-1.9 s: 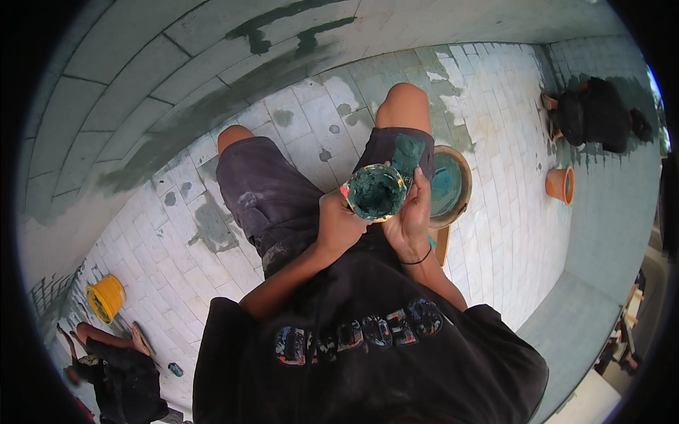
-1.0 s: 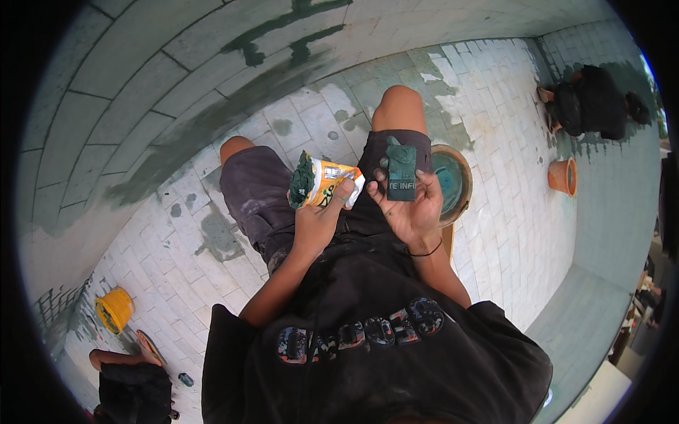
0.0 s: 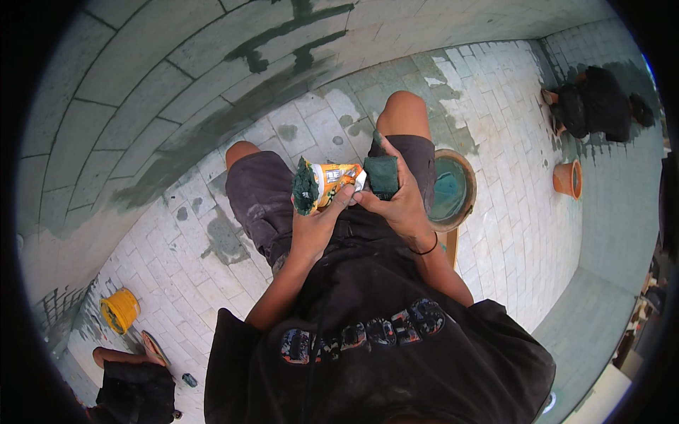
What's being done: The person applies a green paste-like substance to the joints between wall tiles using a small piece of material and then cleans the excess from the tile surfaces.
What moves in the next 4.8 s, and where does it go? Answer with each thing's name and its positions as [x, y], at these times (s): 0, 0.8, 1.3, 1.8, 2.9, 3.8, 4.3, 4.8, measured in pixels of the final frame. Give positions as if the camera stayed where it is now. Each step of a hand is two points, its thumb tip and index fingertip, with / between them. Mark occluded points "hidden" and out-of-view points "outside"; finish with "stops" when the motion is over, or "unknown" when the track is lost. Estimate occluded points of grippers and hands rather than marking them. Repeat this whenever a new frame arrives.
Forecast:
orange and white pouch of green grout: [326, 184] [344, 173] [343, 177] [348, 204] [363, 210] [336, 181] [333, 171] [332, 172]
small dark rubber grout spreader: [381, 176] [403, 168] [402, 169] [410, 179] [407, 189] [416, 173] [387, 168] [355, 169]
left hand: [347, 190]/[343, 173] [367, 198]/[360, 178] [364, 192]/[360, 184] [383, 218]/[365, 193] [353, 229]/[357, 216] [333, 192]/[334, 184] [329, 185]/[332, 175] [340, 182]/[334, 173]
right hand: [353, 196]/[379, 139] [372, 192]/[386, 136] [369, 187]/[392, 143] [381, 205]/[392, 145] [375, 219]/[389, 151] [405, 173]/[407, 141] [402, 166]/[394, 156] [355, 192]/[353, 165]

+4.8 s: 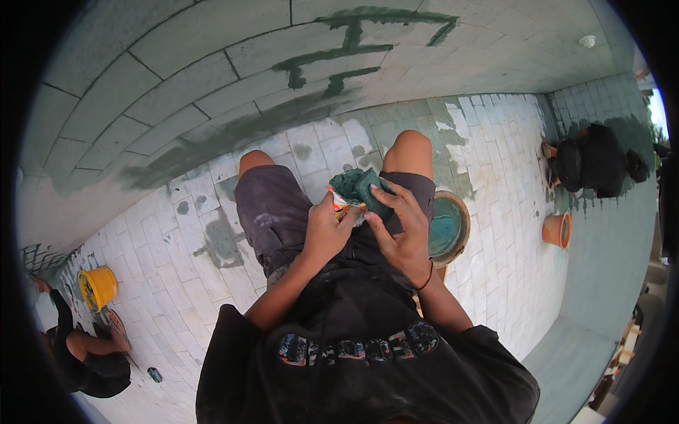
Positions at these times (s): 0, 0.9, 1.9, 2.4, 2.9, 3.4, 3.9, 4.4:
orange and white pouch of green grout: [347, 195] [343, 194] [348, 205] [360, 209] [379, 214] [426, 220] [413, 205] [395, 210]
small dark rubber grout spreader: [373, 194] [399, 213] [423, 242] [425, 244] [454, 243] [477, 223] [464, 218] [439, 213]
left hand: [353, 205]/[348, 196] [346, 200]/[349, 199] [348, 215]/[338, 223] [355, 219]/[349, 220] [369, 223]/[366, 222] [415, 229]/[414, 219] [398, 217]/[394, 208] [383, 223]/[378, 215]
right hand: [369, 215]/[373, 190] [394, 232]/[400, 207] [429, 236]/[430, 239] [430, 238]/[431, 240] [467, 239]/[457, 241] [496, 218]/[479, 217] [461, 216]/[454, 205] [432, 218]/[429, 202]

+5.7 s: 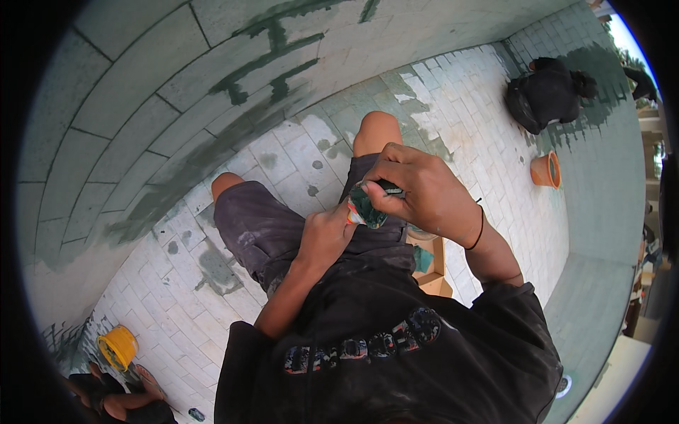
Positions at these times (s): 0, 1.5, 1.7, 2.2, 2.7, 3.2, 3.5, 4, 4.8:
orange and white pouch of green grout: [365, 208] [349, 207] [345, 197] [296, 176] [278, 201] [267, 207] stops
small dark rubber grout spreader: [384, 191] [376, 174] [379, 152] [358, 148] outside hidden hidden hidden hidden
left hand: [355, 218]/[350, 201] [357, 209]/[349, 207] [344, 205]/[338, 199] [301, 187]/[299, 179] [284, 210]/[286, 203] [272, 216]/[276, 210] stops
right hand: [372, 192]/[379, 183] [373, 149]/[379, 167] [388, 133]/[377, 144] [377, 139]/[349, 128] outside unknown

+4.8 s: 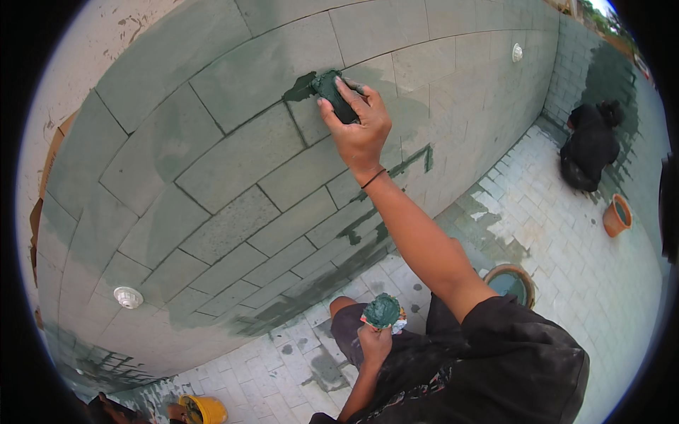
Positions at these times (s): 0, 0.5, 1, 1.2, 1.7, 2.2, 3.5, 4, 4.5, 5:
orange and white pouch of green grout: [383, 313] [384, 313] [387, 313] [388, 314] [388, 313] [391, 311] [394, 307] [390, 301] [393, 295] [410, 302]
small dark rubber grout spreader: [335, 96] [341, 105] [347, 94] [348, 101] [352, 93] [355, 80] [375, 86] [391, 182] [401, 292] [425, 288]
left hand: [387, 320]/[389, 316] [387, 319]/[389, 315] [390, 320]/[394, 315] [391, 320]/[394, 315] [390, 320]/[396, 314] [395, 318]/[397, 314] [394, 314]/[398, 309] [393, 310]/[395, 308] [391, 309]/[385, 300] [408, 306]/[403, 303]
right hand: [324, 102]/[338, 82] [329, 112]/[344, 93] [334, 102]/[346, 84] [335, 107]/[345, 90] [339, 100]/[350, 83] [346, 89]/[355, 71] [365, 91]/[375, 77] [391, 193]/[385, 177] [413, 305]/[409, 290] [418, 293]/[428, 289]

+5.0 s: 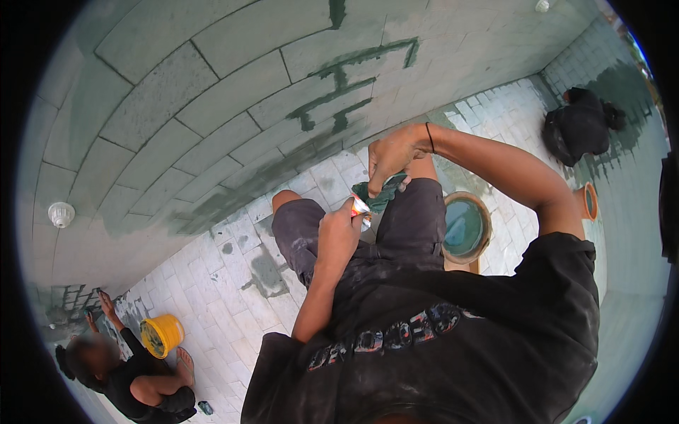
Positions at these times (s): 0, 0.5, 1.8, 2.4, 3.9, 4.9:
orange and white pouch of green grout: [362, 206] [367, 197] [363, 200] [367, 202] [375, 201] [363, 218]
small dark rubber grout spreader: [383, 193] [399, 147] outside outside outside outside
left hand: [359, 211]/[354, 206] [368, 206]/[363, 201] [365, 209]/[360, 206] [369, 212]/[366, 209] [375, 211]/[367, 206] [362, 228]/[356, 224]
right hand: [374, 197]/[386, 195] [395, 127]/[389, 143] outside outside outside outside

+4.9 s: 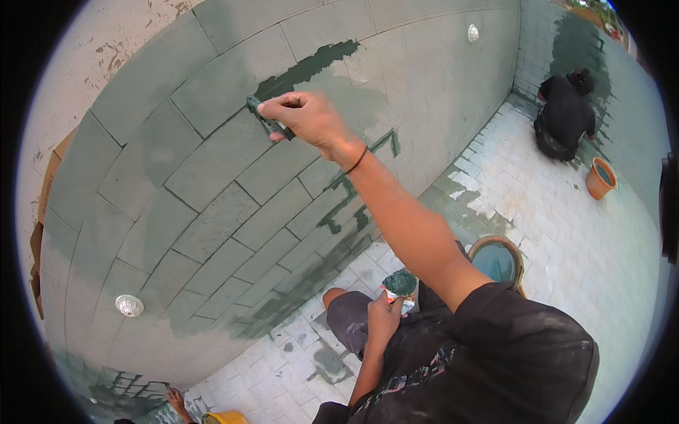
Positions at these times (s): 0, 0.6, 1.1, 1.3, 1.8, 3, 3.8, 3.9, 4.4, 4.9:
small dark rubber grout spreader: [269, 118] [303, 26] [309, 25] [304, 43] [310, 52] [312, 61] [269, 60] [274, 53] [282, 33] [295, 28]
right hand: [262, 108]/[265, 117] [310, 35]/[290, 27] [319, 36]/[307, 20] [312, 50]/[292, 47] [321, 60]/[302, 56] [307, 70]/[305, 57] [260, 69]/[263, 49] [265, 63]/[267, 42] [270, 42]/[275, 23] [285, 36]/[287, 17]

